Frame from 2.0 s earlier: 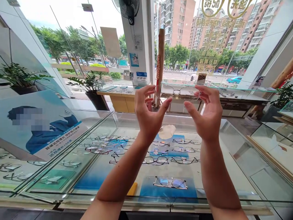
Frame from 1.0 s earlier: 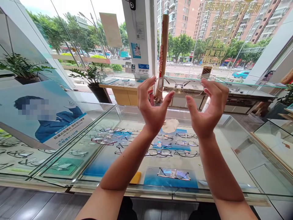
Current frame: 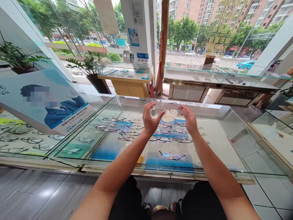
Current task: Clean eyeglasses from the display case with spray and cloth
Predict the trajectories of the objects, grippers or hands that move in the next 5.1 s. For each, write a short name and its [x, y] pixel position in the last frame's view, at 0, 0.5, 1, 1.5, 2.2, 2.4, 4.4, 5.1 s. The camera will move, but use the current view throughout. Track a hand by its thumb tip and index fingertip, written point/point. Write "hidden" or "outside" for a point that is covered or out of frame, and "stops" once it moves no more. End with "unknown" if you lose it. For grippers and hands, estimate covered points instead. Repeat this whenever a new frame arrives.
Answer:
thin metal-frame eyeglasses: [168, 109] [166, 111] [168, 115] [171, 117] [170, 113] [168, 112] [102, 137] [102, 137]
red-frame eyeglasses: [108, 128] [108, 128] [108, 128] [108, 128] [108, 128] [108, 128] [110, 128] [130, 110]
left hand: [165, 112]/[156, 105] [166, 114]/[159, 106] [170, 117]/[165, 109] [171, 120]/[167, 109] [172, 118]/[171, 120] [172, 117]/[170, 119] [104, 132]/[107, 129] [127, 113]/[125, 113]
right hand: [183, 110]/[179, 106] [182, 110]/[174, 111] [177, 116]/[176, 115] [174, 117]/[175, 120] [173, 117]/[173, 118] [172, 118]/[170, 118] unknown

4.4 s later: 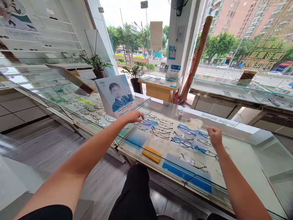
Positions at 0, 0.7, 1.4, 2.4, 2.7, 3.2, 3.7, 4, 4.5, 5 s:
red-frame eyeglasses: [145, 120] [165, 110] [202, 122] [200, 121] [201, 120] [202, 120] [204, 121] [204, 122] [200, 121] [200, 117]
left hand: [141, 122]/[142, 121] [163, 111]/[160, 111] [205, 122]/[200, 124] [201, 121]/[198, 123] [200, 122]/[197, 123] [202, 122]/[198, 124] [202, 122]/[199, 124] [200, 120]/[197, 122] [195, 114]/[192, 116] [200, 119]/[197, 121]

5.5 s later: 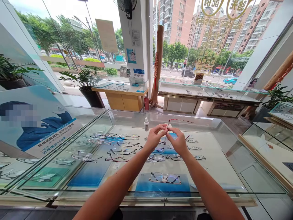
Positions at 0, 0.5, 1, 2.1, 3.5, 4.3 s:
red-frame eyeglasses: [169, 126] [174, 125] [174, 125] [173, 125] [174, 126] [176, 129]
small spray bottle: [146, 124] [146, 123] [146, 122] [153, 127] [163, 133] [145, 122]
left hand: [168, 130]/[167, 131] [154, 126]/[152, 120] [151, 124]/[150, 119] [148, 116]/[156, 129] [168, 130]/[165, 138] [147, 126]/[147, 123]
right hand: [166, 134]/[166, 130] [171, 131]/[170, 129] [172, 130]/[170, 130] [170, 130]/[169, 132] [174, 127]/[171, 130] [178, 126]/[175, 127]

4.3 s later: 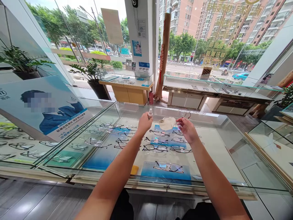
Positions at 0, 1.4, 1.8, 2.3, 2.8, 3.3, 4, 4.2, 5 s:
red-frame eyeglasses: [180, 122] [181, 121] [182, 120] [182, 120] [180, 120] [173, 121] stops
beige cleaning cloth: [168, 123] [169, 123] [169, 122] [170, 123] [167, 121] [169, 121] [171, 117] [172, 118] [171, 120]
left hand: [152, 118]/[152, 116] [167, 128]/[165, 130] [163, 122]/[162, 122] [162, 124]/[162, 118] [161, 114]/[159, 107] [167, 117]/[166, 110] [172, 119]/[165, 114] [172, 119]/[169, 116] [174, 117]/[171, 120]
right hand: [182, 119]/[179, 120] [184, 118]/[181, 119] [184, 118]/[180, 119] [184, 118]/[180, 119] [180, 119]/[177, 122] [173, 125]/[170, 127] stops

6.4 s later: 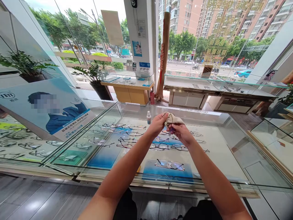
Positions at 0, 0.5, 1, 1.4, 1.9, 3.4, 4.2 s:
red-frame eyeglasses: [169, 122] [171, 121] [179, 119] [181, 119] [180, 122] [177, 123] [177, 124]
beige cleaning cloth: [174, 120] [173, 121] [170, 120] [177, 131] [176, 129] [174, 128] [173, 129]
left hand: [171, 114]/[172, 120] [171, 115]/[171, 120] [168, 113]/[171, 118] [177, 123]/[178, 130] [180, 128]/[182, 126] [179, 130]/[180, 126] [179, 131]/[180, 127]
right hand: [171, 125]/[169, 127] [169, 126]/[168, 129] [183, 118]/[178, 121] [185, 116]/[181, 118] [183, 117]/[178, 119] [178, 119]/[176, 119] [178, 120]/[176, 120]

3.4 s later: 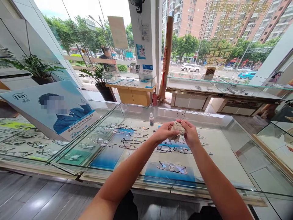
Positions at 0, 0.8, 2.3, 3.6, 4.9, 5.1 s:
red-frame eyeglasses: [180, 125] [180, 126] [180, 125] [180, 126] [188, 122] [187, 122]
beige cleaning cloth: [176, 130] [176, 131] [176, 131] [177, 133] [170, 118] [171, 119]
left hand: [182, 132]/[183, 128] [182, 133]/[182, 129] [181, 125]/[179, 130] [181, 127]/[178, 133] [169, 111]/[170, 112] [169, 114]/[170, 111]
right hand: [181, 121]/[178, 121] [181, 122]/[179, 122] [179, 123]/[178, 124] [179, 123]/[178, 125] [191, 117]/[189, 119] [189, 119]/[188, 121]

